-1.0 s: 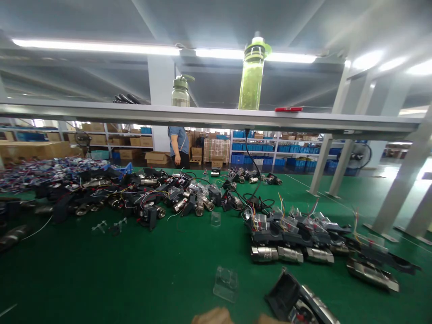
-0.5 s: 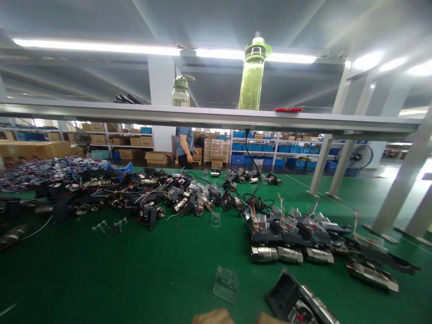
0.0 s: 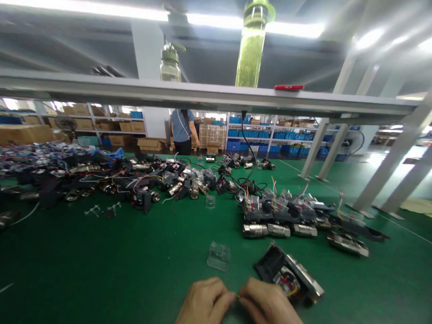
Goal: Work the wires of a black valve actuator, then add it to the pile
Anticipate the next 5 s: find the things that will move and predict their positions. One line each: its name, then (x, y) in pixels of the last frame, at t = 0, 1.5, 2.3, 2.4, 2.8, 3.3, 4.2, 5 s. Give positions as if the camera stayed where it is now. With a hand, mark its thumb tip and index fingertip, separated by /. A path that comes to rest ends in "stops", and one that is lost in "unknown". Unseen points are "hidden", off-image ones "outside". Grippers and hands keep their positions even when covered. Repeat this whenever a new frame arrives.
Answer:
clear plastic cover: (219, 257) (225, 282) (228, 283) (228, 283) (230, 286) stops
left hand: (229, 291)/(223, 311) (234, 285)/(223, 256) (232, 288)/(223, 254) (233, 289)/(223, 254) (234, 290)/(224, 253) (233, 292)/(223, 251) (235, 293)/(226, 253) (233, 290)/(223, 250)

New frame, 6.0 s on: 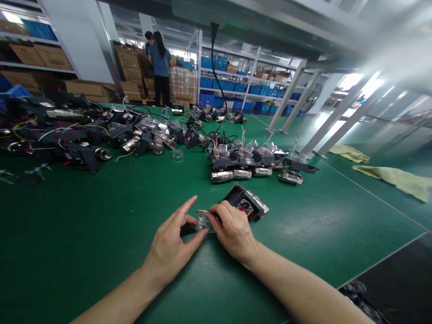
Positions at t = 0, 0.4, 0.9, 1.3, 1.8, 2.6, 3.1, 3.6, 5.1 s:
left hand: (203, 226)/(194, 196) (203, 227)/(194, 196) (205, 228)/(200, 198) (207, 228)/(203, 199) (207, 228)/(200, 198) (200, 213)/(199, 217) (198, 213)/(195, 222) (197, 213)/(197, 220) (207, 227)/(202, 207)

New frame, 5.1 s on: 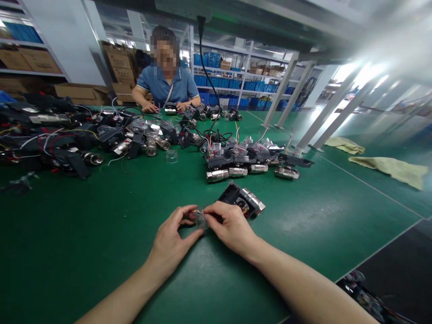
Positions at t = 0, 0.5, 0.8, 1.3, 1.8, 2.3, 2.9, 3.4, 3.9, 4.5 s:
clear plastic cover: (200, 221) (201, 223) (202, 224) (204, 227) (207, 227) (207, 228) (212, 223) (211, 225) (215, 223) (233, 210)
left hand: (202, 228)/(197, 208) (201, 228)/(199, 211) (200, 229)/(199, 212) (201, 231)/(202, 216) (205, 234)/(204, 218) (206, 235)/(203, 219) (202, 235)/(208, 220) (204, 229)/(200, 241) (206, 235)/(208, 246) (202, 236)/(205, 238)
right hand: (207, 215)/(200, 216) (210, 216)/(200, 215) (209, 217)/(198, 215) (209, 214)/(199, 217) (207, 216)/(206, 218) (209, 218)/(204, 220) (206, 234)/(203, 205) (205, 241)/(197, 204) (207, 249)/(203, 207) (231, 222)/(222, 203)

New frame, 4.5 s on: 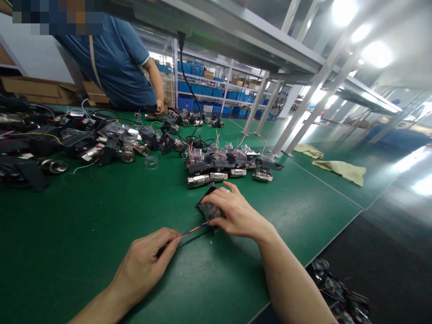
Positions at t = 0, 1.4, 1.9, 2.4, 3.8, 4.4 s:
black valve actuator with wires and metal valve: (214, 207) (217, 203) (265, 186) (262, 174) (243, 175) (243, 175)
clear plastic cover: (211, 212) (217, 206) (271, 178) (263, 166) (246, 166) (246, 166)
black valve actuator with wires and metal valve: (126, 149) (126, 149) (126, 149) (126, 149) (119, 145) (107, 198)
right hand: (210, 224)/(201, 206) (216, 220)/(216, 200) (266, 172)/(271, 172) (255, 160)/(267, 162) (105, 143)/(115, 143) (120, 185)/(125, 175)

